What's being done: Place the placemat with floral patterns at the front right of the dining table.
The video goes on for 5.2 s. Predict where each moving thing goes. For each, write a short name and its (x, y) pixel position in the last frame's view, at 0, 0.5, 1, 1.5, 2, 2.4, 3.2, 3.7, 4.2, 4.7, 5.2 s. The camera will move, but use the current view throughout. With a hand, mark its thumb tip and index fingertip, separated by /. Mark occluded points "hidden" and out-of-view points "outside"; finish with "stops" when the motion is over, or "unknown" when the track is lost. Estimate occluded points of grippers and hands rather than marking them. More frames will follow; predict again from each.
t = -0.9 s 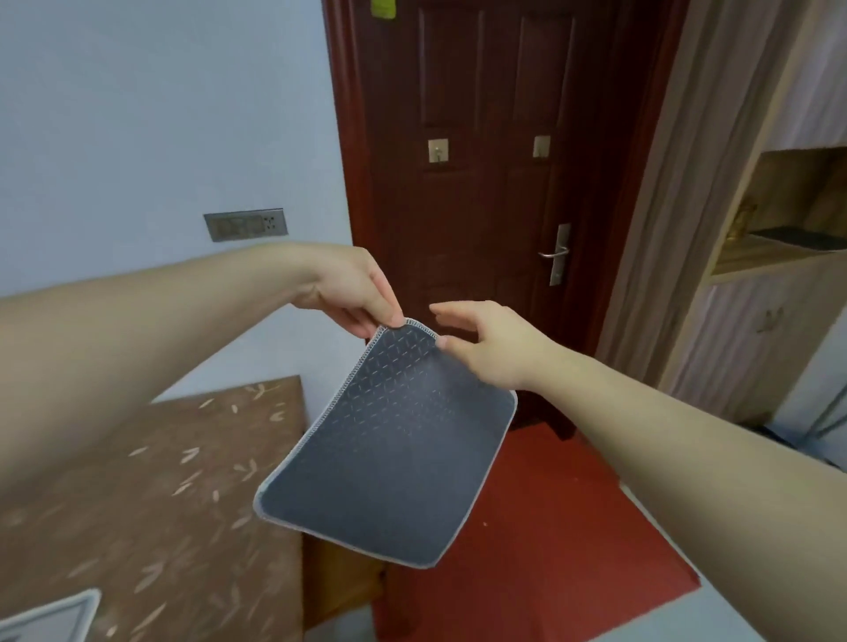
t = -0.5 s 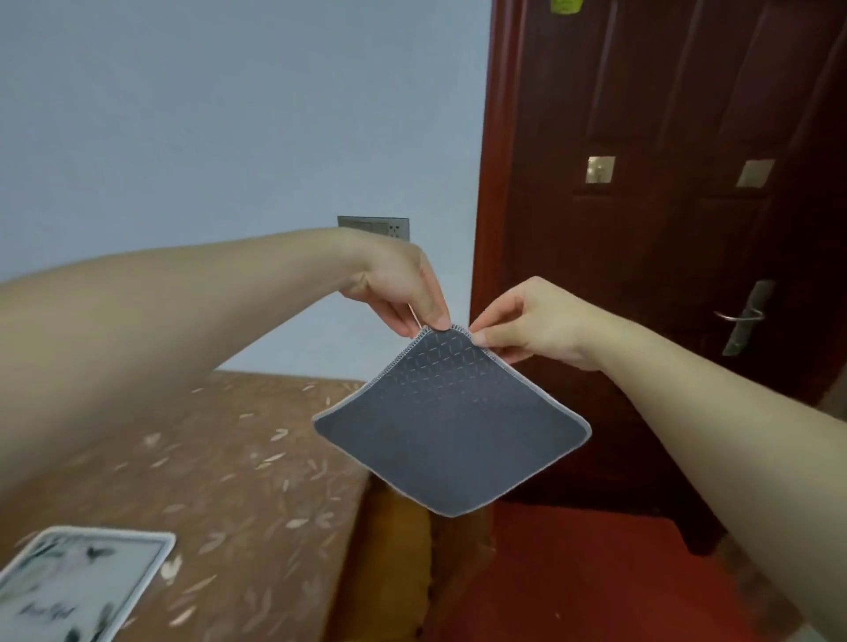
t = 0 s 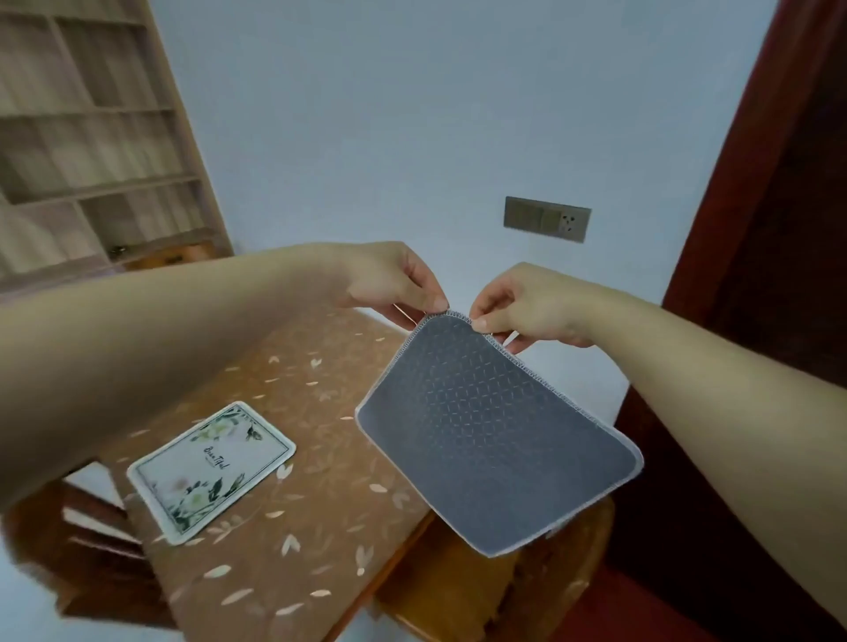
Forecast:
green and yellow floral placemat with gray backing: (490, 437) (420, 389) (398, 396) (399, 440) (399, 440) (399, 436) (397, 439) (397, 438) (396, 439) (398, 437) (402, 433)
left hand: (442, 308)/(443, 314) (380, 312)/(384, 313) (368, 356)/(367, 363) (349, 371)/(357, 403) (331, 388)/(352, 412) (328, 424)/(347, 444) (325, 446)/(354, 458) (331, 451)/(359, 461) (335, 450)/(357, 462) (335, 454)/(357, 467) (341, 447)/(361, 459)
right hand: (478, 326)/(474, 327) (414, 310)/(411, 312) (398, 351)/(392, 350) (410, 368)/(414, 375) (415, 372)/(419, 391) (422, 375)/(419, 395) (422, 384)/(421, 404) (417, 381)/(415, 402) (416, 381)/(414, 402) (418, 383)/(416, 398) (420, 380)/(421, 399)

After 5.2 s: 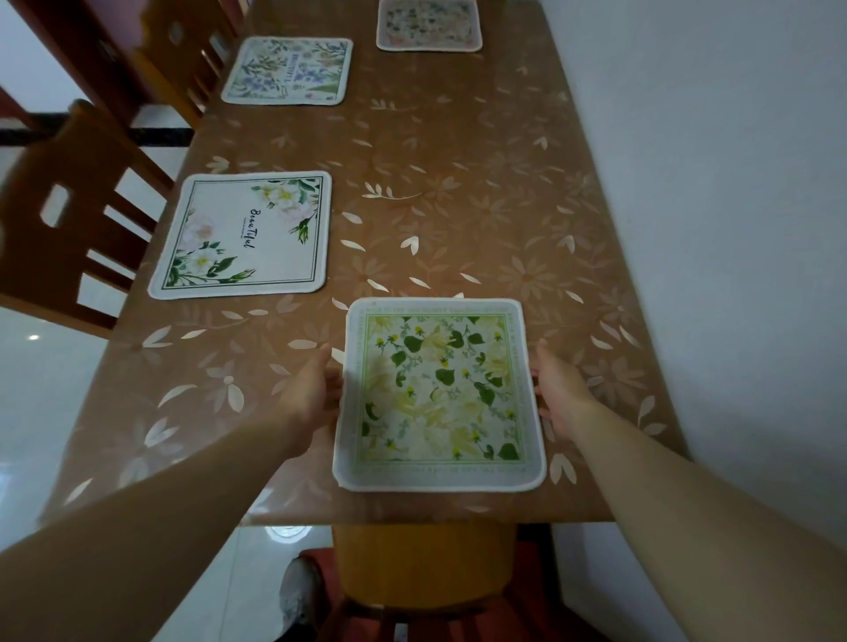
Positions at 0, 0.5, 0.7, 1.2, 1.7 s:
left hand: (330, 346)/(349, 379) (339, 346)/(365, 382) (339, 346)/(364, 382) (365, 357)/(360, 388) (405, 377)/(377, 354)
right hand: (539, 338)/(512, 366) (546, 347)/(518, 373) (543, 341)/(515, 370) (522, 348)/(514, 364) (465, 365)/(481, 350)

